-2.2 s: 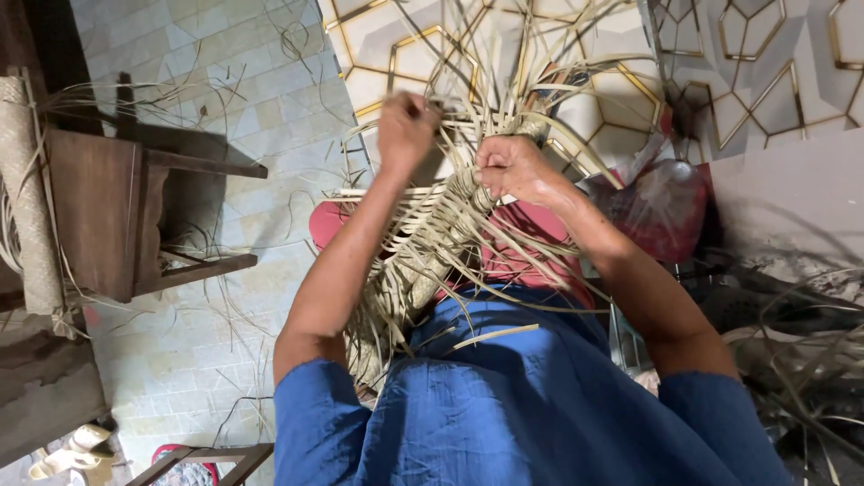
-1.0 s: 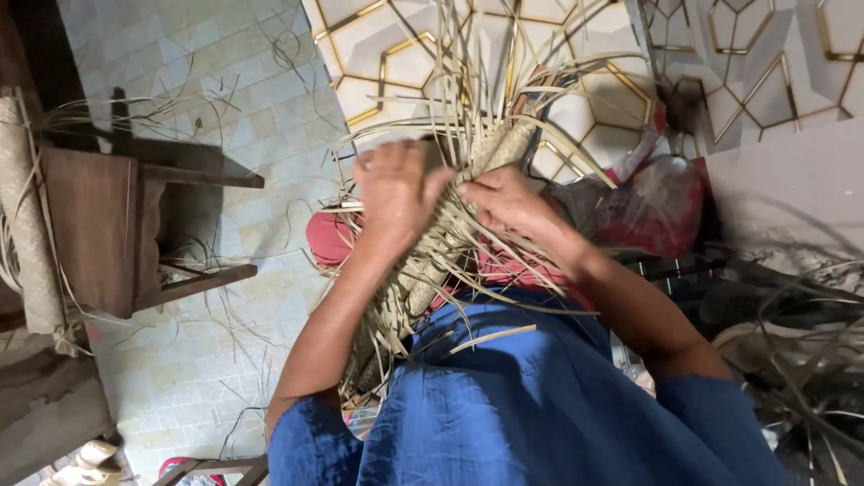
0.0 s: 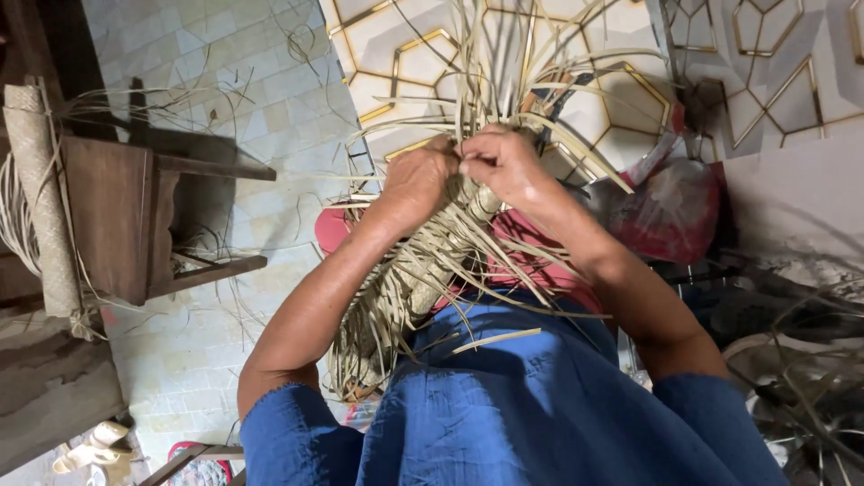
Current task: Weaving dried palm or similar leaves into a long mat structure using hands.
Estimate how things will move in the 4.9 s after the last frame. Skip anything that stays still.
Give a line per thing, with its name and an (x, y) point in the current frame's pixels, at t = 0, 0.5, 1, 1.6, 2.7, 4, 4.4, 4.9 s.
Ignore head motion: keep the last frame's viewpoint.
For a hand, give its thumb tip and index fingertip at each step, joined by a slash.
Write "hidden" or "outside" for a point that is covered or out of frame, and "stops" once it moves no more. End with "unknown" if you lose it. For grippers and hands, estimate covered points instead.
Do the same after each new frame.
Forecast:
left hand: (447, 187)/(458, 190) (452, 181)/(448, 192) (461, 181)/(455, 185) (456, 180)/(451, 190) (469, 191)/(458, 195) (476, 182)/(463, 190) (476, 176)/(466, 185) (484, 171)/(470, 187)
right hand: (463, 167)/(456, 153) (461, 227)/(465, 222) (473, 194)/(467, 189) (474, 181)/(477, 178) (494, 167)/(485, 157) (500, 146)/(497, 149) (485, 159)/(481, 153) (494, 180)/(499, 176)

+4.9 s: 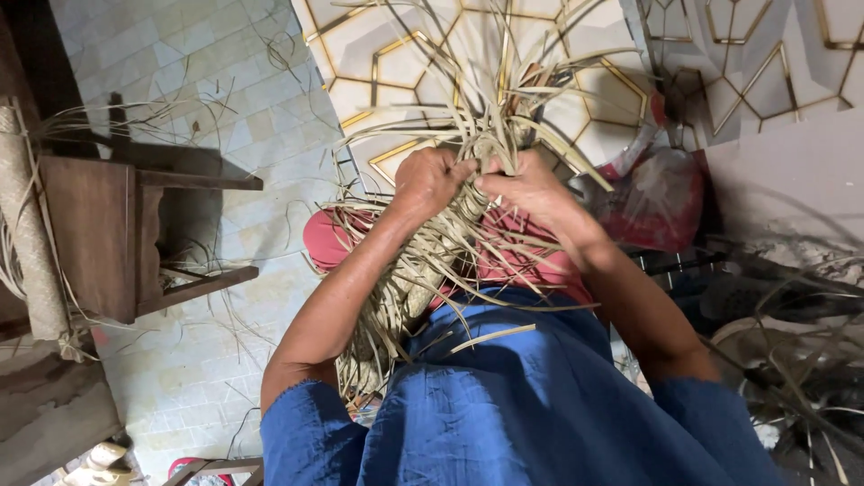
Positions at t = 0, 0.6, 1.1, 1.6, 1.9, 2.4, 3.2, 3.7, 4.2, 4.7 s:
left hand: (468, 171)/(455, 187) (476, 175)/(464, 184) (414, 85)/(411, 109) (464, 179)/(446, 147) (467, 181)/(442, 137) (420, 101)/(399, 99) (463, 171)/(465, 162) (278, 169)/(274, 143) (445, 180)/(435, 187) (440, 182)/(449, 183)
right hand: (477, 179)/(481, 175) (482, 224)/(491, 191) (489, 237)/(489, 237) (477, 212)/(477, 212) (470, 172)/(462, 162) (473, 172)/(468, 166) (474, 170)/(468, 163) (474, 168)/(466, 158) (465, 194)/(467, 204) (452, 159)/(446, 153)

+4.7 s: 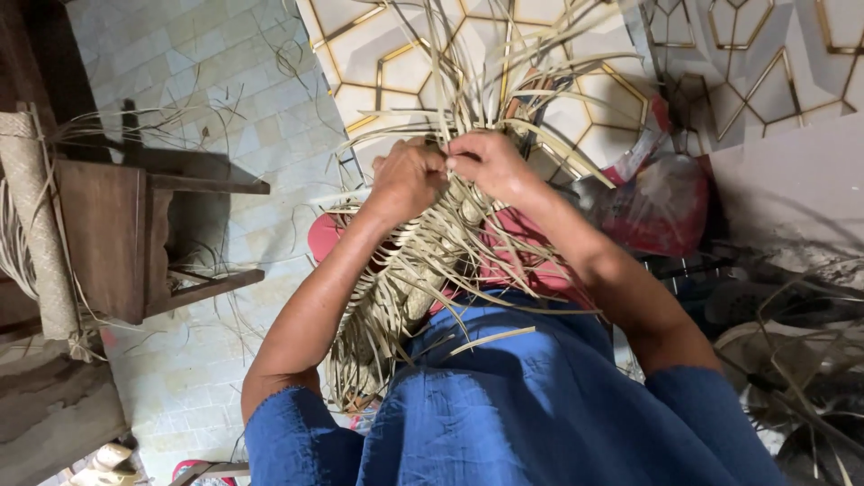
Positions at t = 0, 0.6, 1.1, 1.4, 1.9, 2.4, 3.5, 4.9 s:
left hand: (442, 183)/(451, 184) (449, 178)/(445, 191) (452, 181)/(449, 188) (456, 184)/(448, 187) (456, 181)/(450, 189) (458, 175)/(450, 186) (461, 177)/(452, 187) (470, 165)/(464, 179)
right hand: (454, 160)/(448, 154) (452, 213)/(453, 221) (461, 202)/(464, 200) (474, 161)/(457, 153) (464, 169)/(467, 163) (472, 190)/(466, 188) (475, 175)/(481, 173) (474, 179)/(478, 172)

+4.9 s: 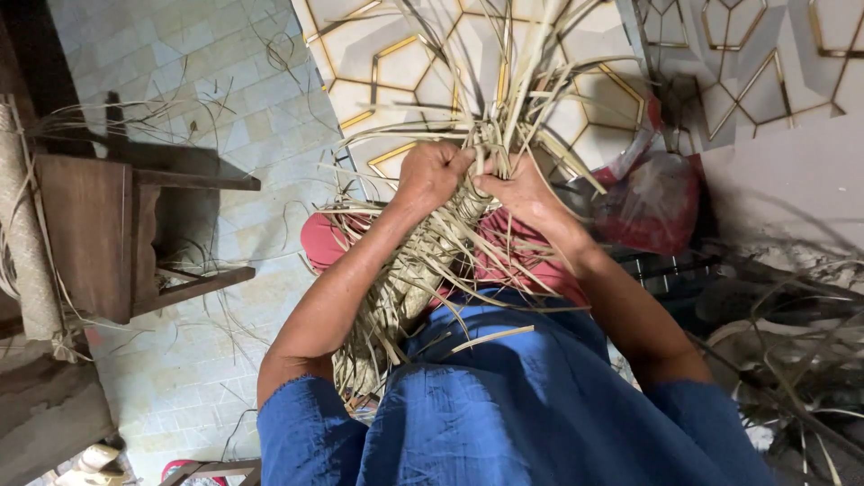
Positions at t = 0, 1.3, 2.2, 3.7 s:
left hand: (468, 166)/(462, 180) (423, 82)/(414, 102) (468, 178)/(446, 148) (422, 195)/(421, 193)
right hand: (472, 180)/(476, 173) (481, 233)/(482, 237) (480, 229)/(486, 232) (474, 176)/(472, 188)

